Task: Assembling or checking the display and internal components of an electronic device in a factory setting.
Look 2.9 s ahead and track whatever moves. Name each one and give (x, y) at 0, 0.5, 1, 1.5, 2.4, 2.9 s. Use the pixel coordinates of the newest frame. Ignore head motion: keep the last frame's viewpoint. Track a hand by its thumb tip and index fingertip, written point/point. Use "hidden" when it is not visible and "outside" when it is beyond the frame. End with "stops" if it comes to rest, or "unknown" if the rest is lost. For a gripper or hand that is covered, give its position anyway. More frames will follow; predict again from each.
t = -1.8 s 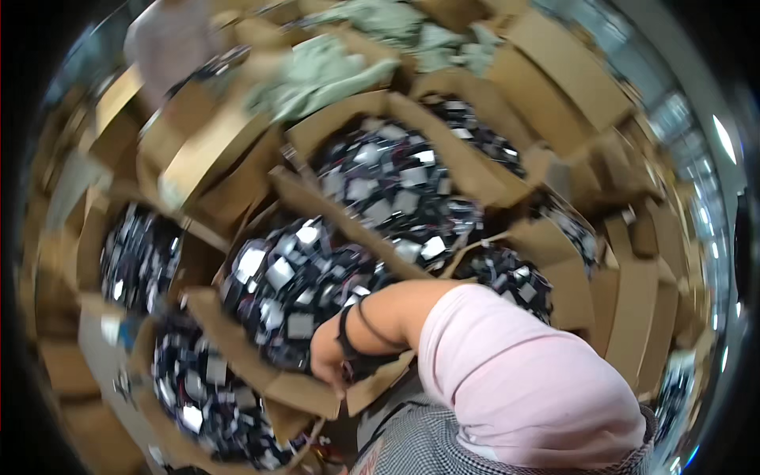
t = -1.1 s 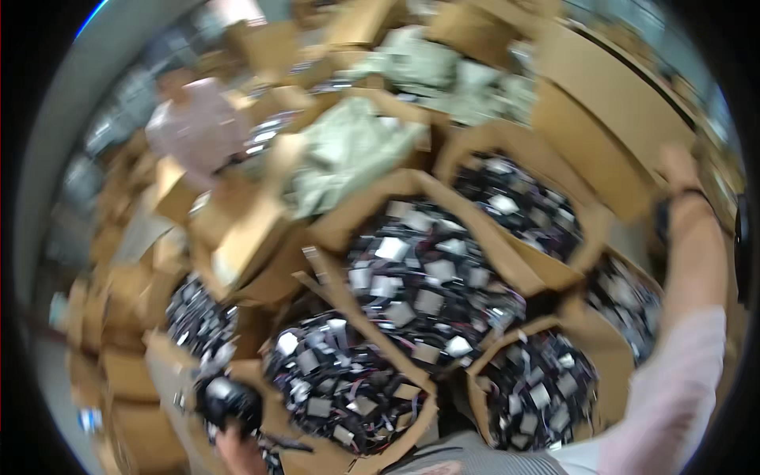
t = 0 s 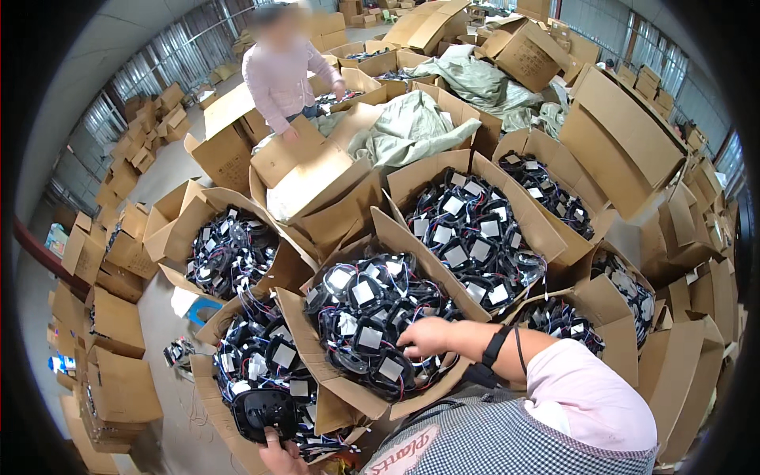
black plastic device housing with wired display board: (266, 414) (283, 406) (300, 374) (308, 351) (340, 304) (353, 293)
left hand: (262, 427)/(268, 424) (289, 418)/(299, 419) (302, 387)/(314, 387) (307, 384)/(315, 385) (331, 329)/(331, 339) (347, 304)/(345, 314)
right hand: (407, 355)/(402, 347) (335, 195)/(331, 176) (349, 191)/(339, 175) (485, 116)/(490, 108) (604, 166)/(610, 160) (650, 223)/(655, 219)

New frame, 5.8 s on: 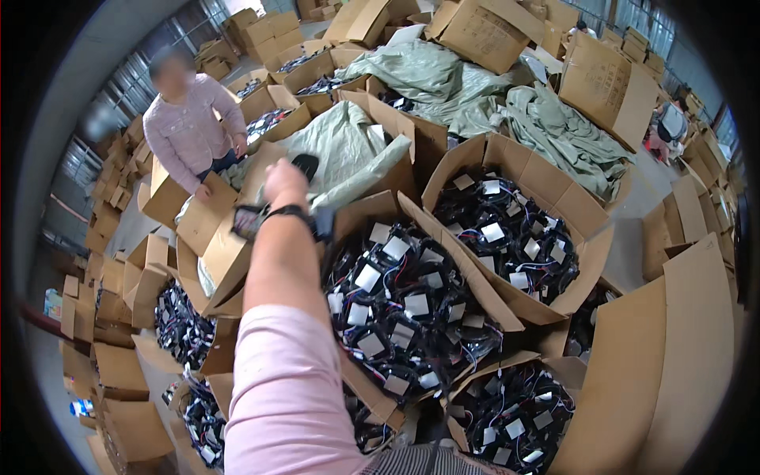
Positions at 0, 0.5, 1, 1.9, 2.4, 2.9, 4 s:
black plastic device housing with wired display board: (299, 170) (399, 80) (335, 214) (561, 247) (293, 451) (140, 384) (335, 401)
large empty cardboard box: hidden hidden (664, 382) (667, 391) (646, 406) (623, 419) (633, 424)
left hand: (293, 172)/(288, 169) (381, 87)/(375, 83) (335, 202)/(332, 202) (547, 232)/(550, 220) (277, 452)/(281, 439) (128, 390)/(131, 388) (318, 409)/(312, 396)

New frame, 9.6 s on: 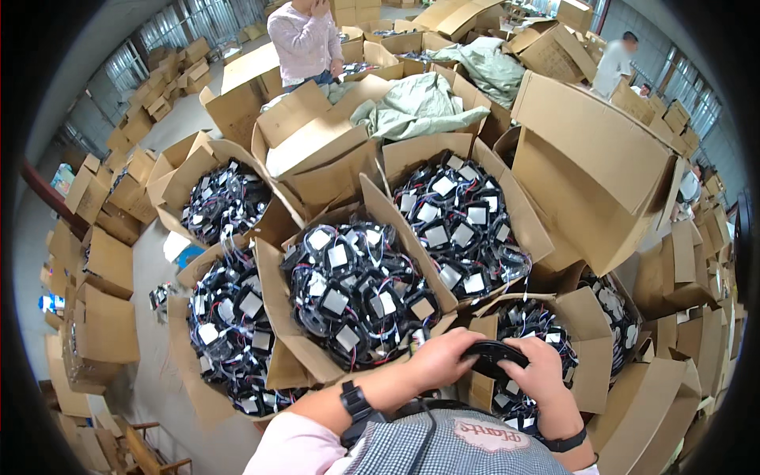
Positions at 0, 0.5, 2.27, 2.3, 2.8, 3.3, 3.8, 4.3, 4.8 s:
black plastic device housing with wired display board: (494, 356) (510, 383) (561, 429) (561, 428) (520, 351) (524, 379) (553, 393) (570, 435) (563, 376)
left hand: (475, 359)/(485, 340) (493, 378)/(496, 364) (545, 433)/(545, 426) (544, 433)/(543, 427) (504, 366)/(498, 373) (506, 385)/(504, 386) (536, 404)/(534, 405) (556, 440)/(559, 425) (551, 388)/(546, 390)
right hand: (501, 366)/(507, 343) (520, 378)/(520, 367) (537, 455)/(553, 427) (537, 455)/(554, 428) (565, 467)/(574, 446) outside (597, 469)/(600, 458) (579, 461)/(578, 455) (572, 474)/(573, 468)

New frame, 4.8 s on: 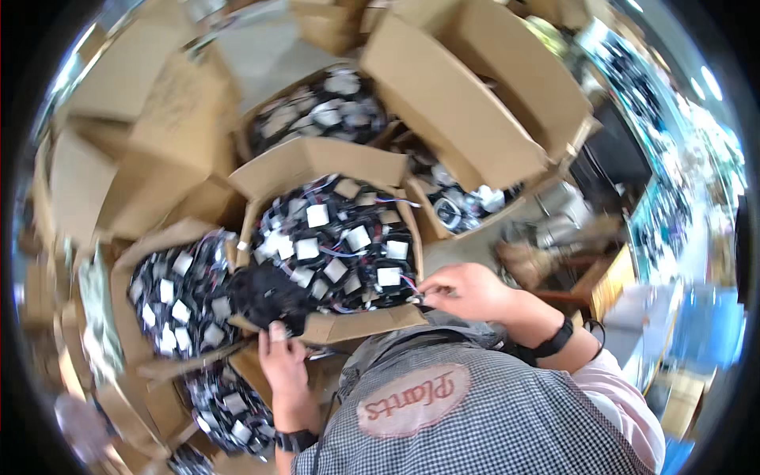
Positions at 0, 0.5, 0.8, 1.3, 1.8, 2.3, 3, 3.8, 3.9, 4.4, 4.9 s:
black plastic device housing with wired display board: (268, 299) (345, 214) (440, 153) (508, 122) (508, 124) (508, 135) (502, 136) (585, 130) (586, 130) (579, 119) (621, 104)
left hand: (274, 325)/(279, 327) (343, 234)/(350, 240) (444, 161)/(446, 174) (510, 131)/(507, 140) (510, 133)/(508, 137) (514, 146)/(510, 150) (508, 148)/(504, 150) (600, 144)/(594, 143) (600, 143)/(595, 142) (595, 133)/(591, 133) (630, 111)/(623, 111)
right hand: (428, 301)/(425, 289) (525, 274)/(523, 264) (563, 244)/(561, 241) (581, 211)/(580, 209) (596, 148)/(595, 143) (572, 108)/(569, 98) (572, 112)/(571, 110) (572, 102)/(564, 91) (570, 98)/(565, 91) (561, 83)/(558, 80) (557, 85)/(556, 86)

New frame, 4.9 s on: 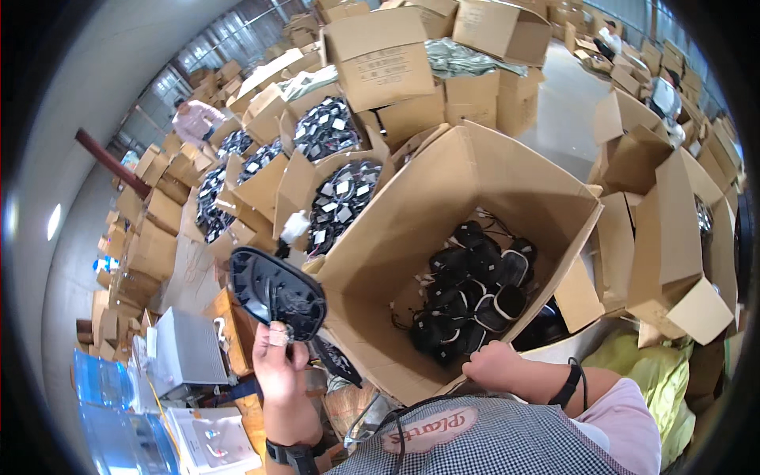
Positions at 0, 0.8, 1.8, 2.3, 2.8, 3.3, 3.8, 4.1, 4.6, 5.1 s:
black plastic device housing with wired display board: (277, 293) (290, 331) outside outside outside outside outside outside outside hidden
large open cardboard box partly filled with black parts: (449, 261) (458, 257) (449, 267) (457, 270) (431, 282) (431, 282) (431, 282) (431, 282) hidden hidden
left hand: (273, 325)/(283, 320) (297, 357)/(307, 357) outside outside outside outside outside outside outside unknown
right hand: (479, 375)/(479, 373) (511, 346)/(506, 343) (505, 345)/(495, 339) (478, 385)/(462, 378) (461, 428)/(448, 426) outside outside outside outside unknown

